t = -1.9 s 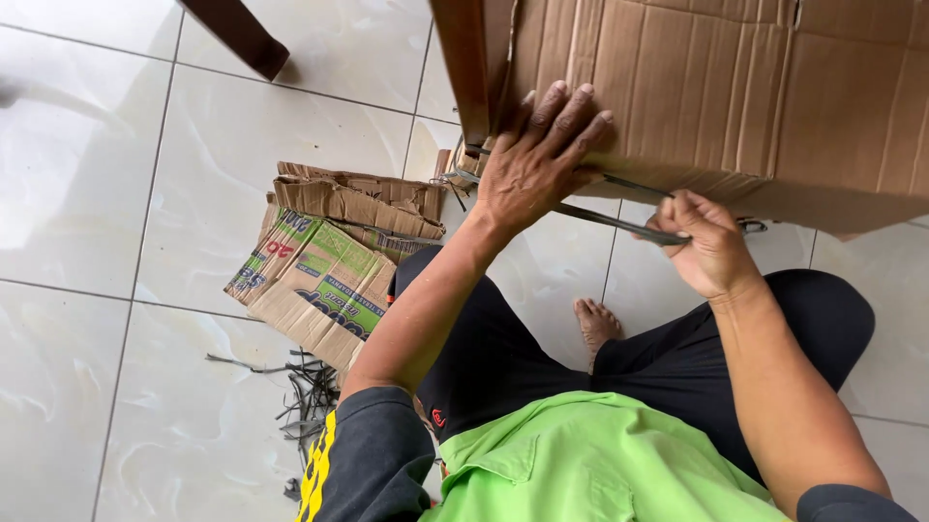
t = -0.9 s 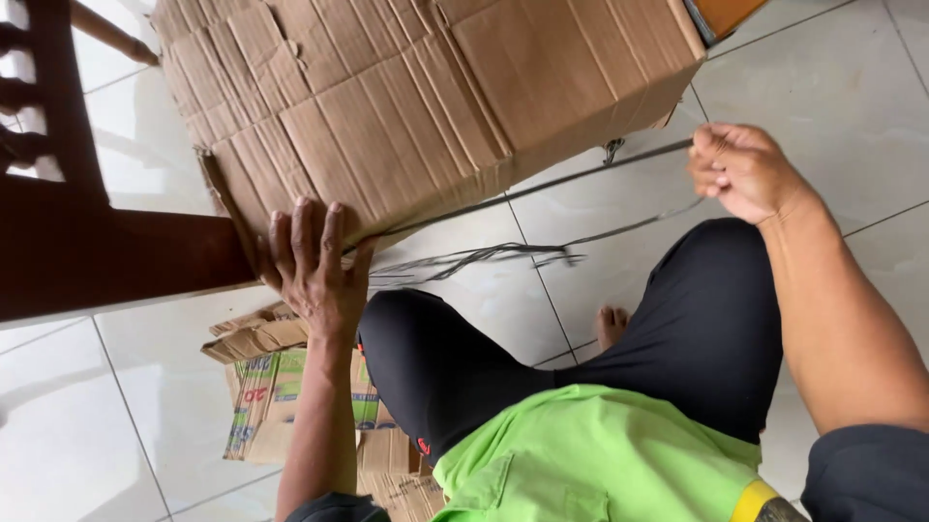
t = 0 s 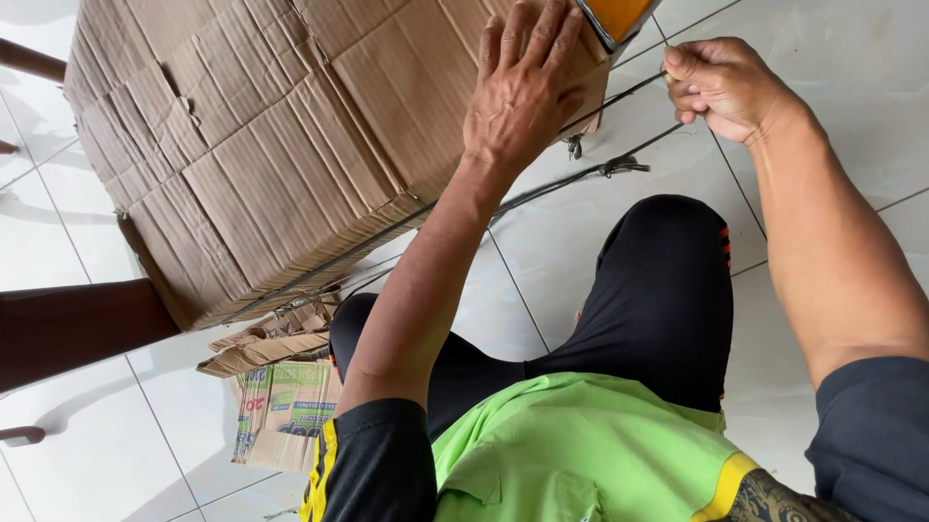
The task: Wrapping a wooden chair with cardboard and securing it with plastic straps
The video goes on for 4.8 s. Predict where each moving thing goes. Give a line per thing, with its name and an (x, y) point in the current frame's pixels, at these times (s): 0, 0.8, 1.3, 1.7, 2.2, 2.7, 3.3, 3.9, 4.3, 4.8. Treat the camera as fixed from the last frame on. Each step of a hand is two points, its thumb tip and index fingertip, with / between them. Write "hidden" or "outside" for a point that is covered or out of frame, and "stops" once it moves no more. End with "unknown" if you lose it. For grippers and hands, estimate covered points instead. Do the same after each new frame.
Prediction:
long black plastic strap: (617, 97) (656, 46) (678, 96) (670, 65) (682, 90) outside outside outside outside outside
left hand: (582, 95)/(576, 9) (603, 86)/outside (595, 64)/outside (635, 101)/(639, 69) (660, 185)/(634, 197) unknown
right hand: (660, 57)/(674, 79) outside/(734, 23) outside outside outside outside outside outside outside outside

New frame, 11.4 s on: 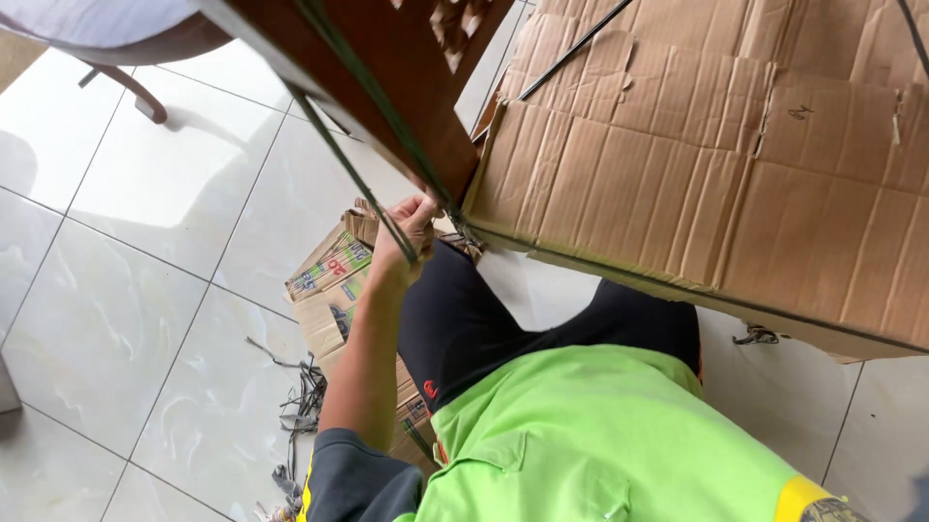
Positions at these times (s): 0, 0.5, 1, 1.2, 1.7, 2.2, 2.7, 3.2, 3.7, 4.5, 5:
long black plastic strap: (348, 167) (355, 173) (365, 171) (372, 158) (348, 142) (323, 116) (573, 279) (641, 197) (603, 191) (599, 195) (612, 189)
left hand: (439, 196)/(441, 214) (431, 203)/(433, 225) (434, 203)/(432, 225) (432, 199)/(434, 221) (433, 201)/(431, 224) (437, 201)/(434, 222) (438, 219)/(447, 240) (440, 226)/(452, 243) (431, 230)/(445, 244) (434, 230)/(447, 244) (457, 233)/(472, 248)

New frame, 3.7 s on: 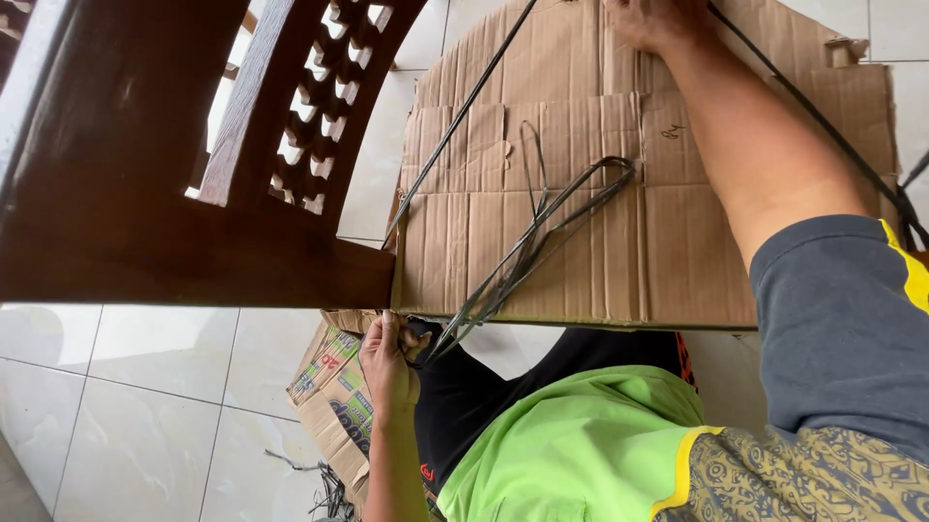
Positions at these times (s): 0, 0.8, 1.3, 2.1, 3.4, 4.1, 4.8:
long black plastic strap: (534, 232) (530, 238) (524, 241) (530, 239) (564, 184) (568, 202) (582, 224)
left hand: (384, 315)/(401, 323) (385, 316)/(401, 325) (403, 315)/(421, 325) (408, 298)/(426, 304) (422, 267)/(440, 261) (427, 254)/(450, 250) (424, 254)/(448, 251)

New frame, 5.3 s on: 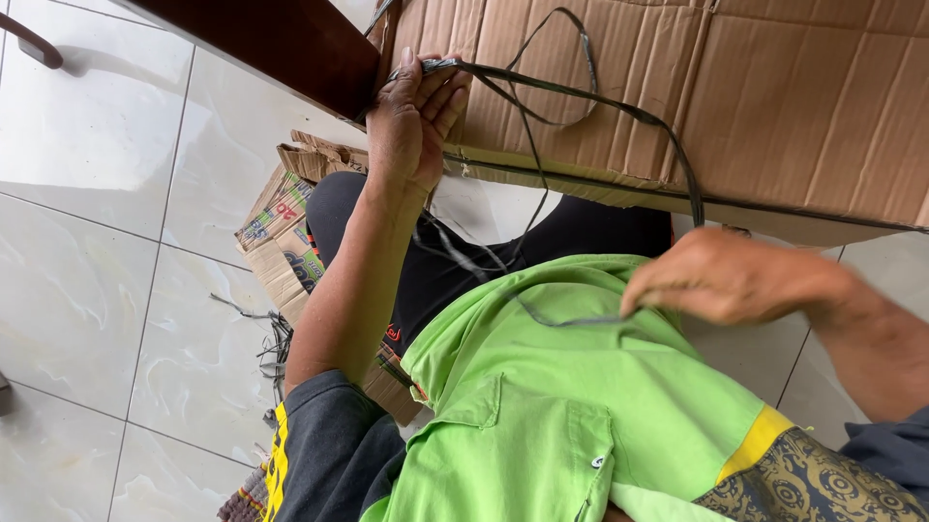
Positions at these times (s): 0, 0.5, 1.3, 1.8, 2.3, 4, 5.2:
long black plastic strap: (617, 104) (666, 67) (625, 10) outside (618, 0) outside outside
left hand: (413, 61)/(442, 61) (411, 51)/(444, 58) (419, 61)/(446, 57) (412, 56)/(441, 61) (417, 55)/(448, 56) outside outside

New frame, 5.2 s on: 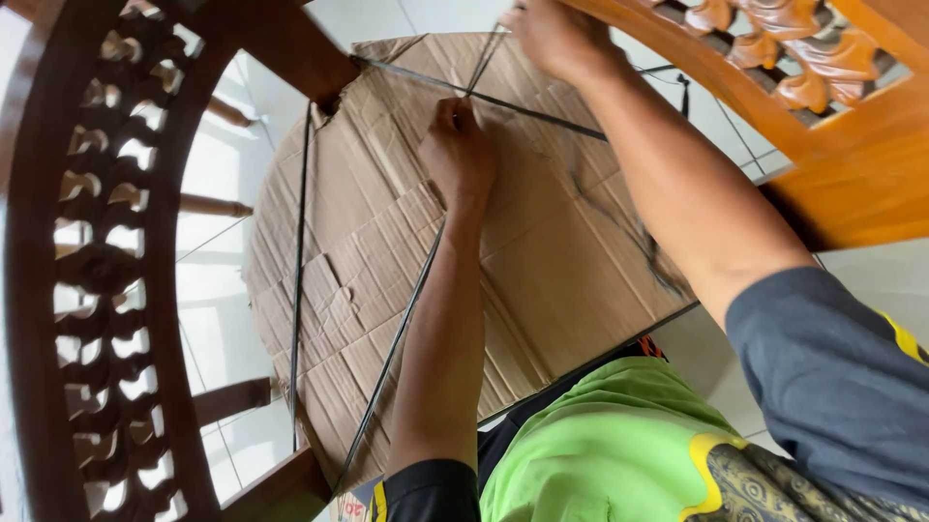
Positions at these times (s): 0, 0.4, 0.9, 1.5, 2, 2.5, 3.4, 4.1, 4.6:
long black plastic strap: (438, 239) (439, 238) (443, 230) (440, 241) (439, 237) (441, 230) (424, 276) (473, 234) (477, 231)
left hand: (462, 104)/(470, 110) (461, 101)/(470, 109) (462, 100)/(472, 109) (458, 107)/(458, 112) (482, 102)/(475, 119) (484, 117)/(484, 133) (459, 126)/(474, 136) (465, 118)/(465, 116) (473, 110)/(481, 94)
right hand: (503, 15)/(529, 20) (496, 62)/(458, 60) (498, 102)/(482, 87) (488, 99)/(461, 77) (492, 101)/(460, 74) (487, 100)/(459, 77) (516, 165)/(508, 167) (487, 333)/(474, 339) (473, 355)/(490, 349)

